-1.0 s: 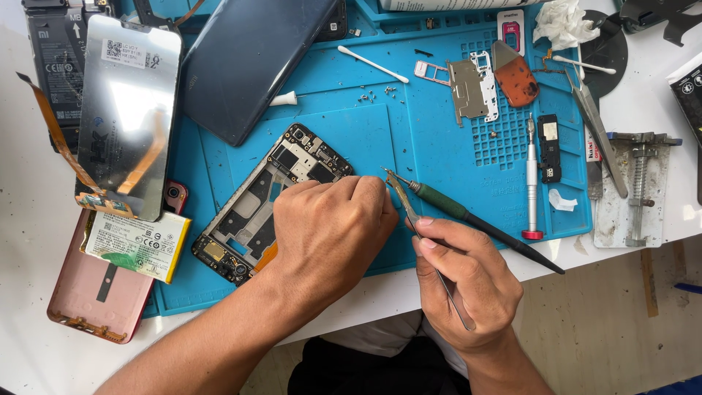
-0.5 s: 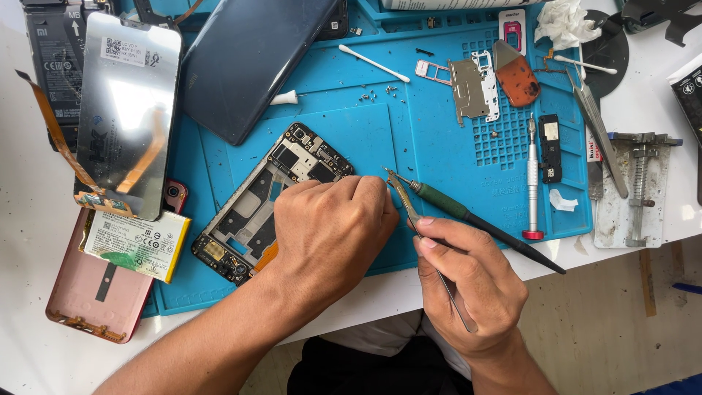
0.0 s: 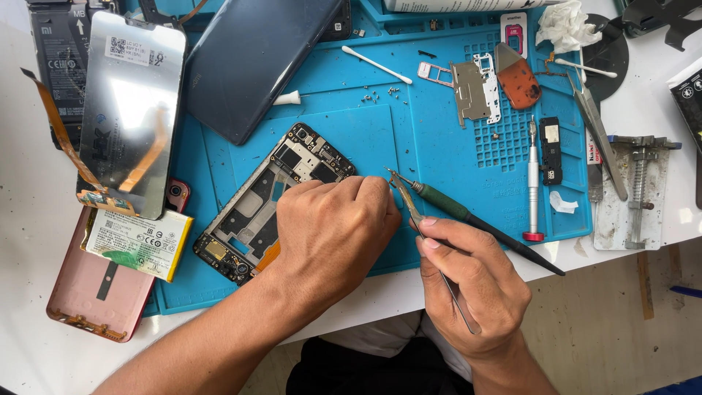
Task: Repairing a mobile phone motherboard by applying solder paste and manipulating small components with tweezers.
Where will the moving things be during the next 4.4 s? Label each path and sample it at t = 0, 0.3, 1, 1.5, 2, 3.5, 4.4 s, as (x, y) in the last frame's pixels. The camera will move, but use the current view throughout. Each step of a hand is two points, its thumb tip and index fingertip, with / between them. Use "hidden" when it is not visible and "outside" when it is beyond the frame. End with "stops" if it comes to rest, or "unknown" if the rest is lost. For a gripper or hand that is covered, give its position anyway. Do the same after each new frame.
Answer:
metal scalpel: (432, 252) (433, 252) (431, 250) (438, 250) (435, 250) (437, 249) (461, 237)
right hand: (422, 240)/(426, 245) (424, 240)/(426, 245) (424, 243)/(424, 247) (427, 239)/(434, 245) (427, 239)/(429, 244) (424, 243)/(430, 247) (443, 232)/(457, 235)

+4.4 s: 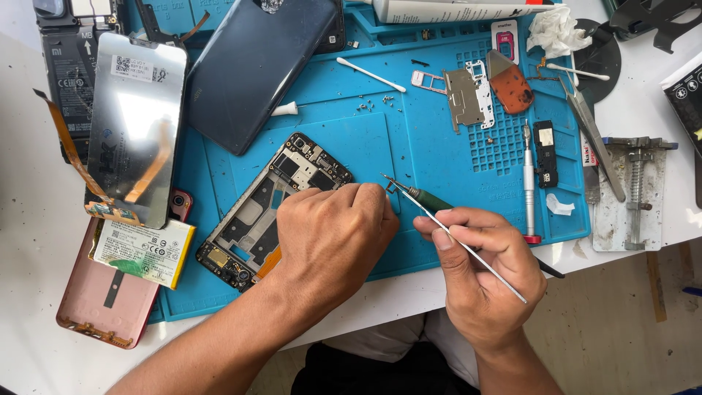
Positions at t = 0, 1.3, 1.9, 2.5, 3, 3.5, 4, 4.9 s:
metal scalpel: (455, 240) (636, 197) (591, 187) (568, 176) stops
small thin flex cable: (391, 188) (406, 185) (414, 193) (445, 224) (445, 238) (444, 237) (441, 241) (440, 244)
left hand: (364, 197)/(360, 228) (393, 189)/(375, 224) (407, 199)/(395, 209) (432, 223)/(414, 235) (431, 238)/(407, 250) (427, 232)/(404, 252) (414, 231)/(411, 254) (426, 238)/(395, 264)
right hand: (438, 236)/(452, 239) (611, 194)/(609, 176) (560, 211)/(586, 189) (545, 228)/(547, 207) (465, 237)/(458, 226) (467, 234)/(462, 226) (473, 237)/(455, 233) (461, 235)/(456, 243)

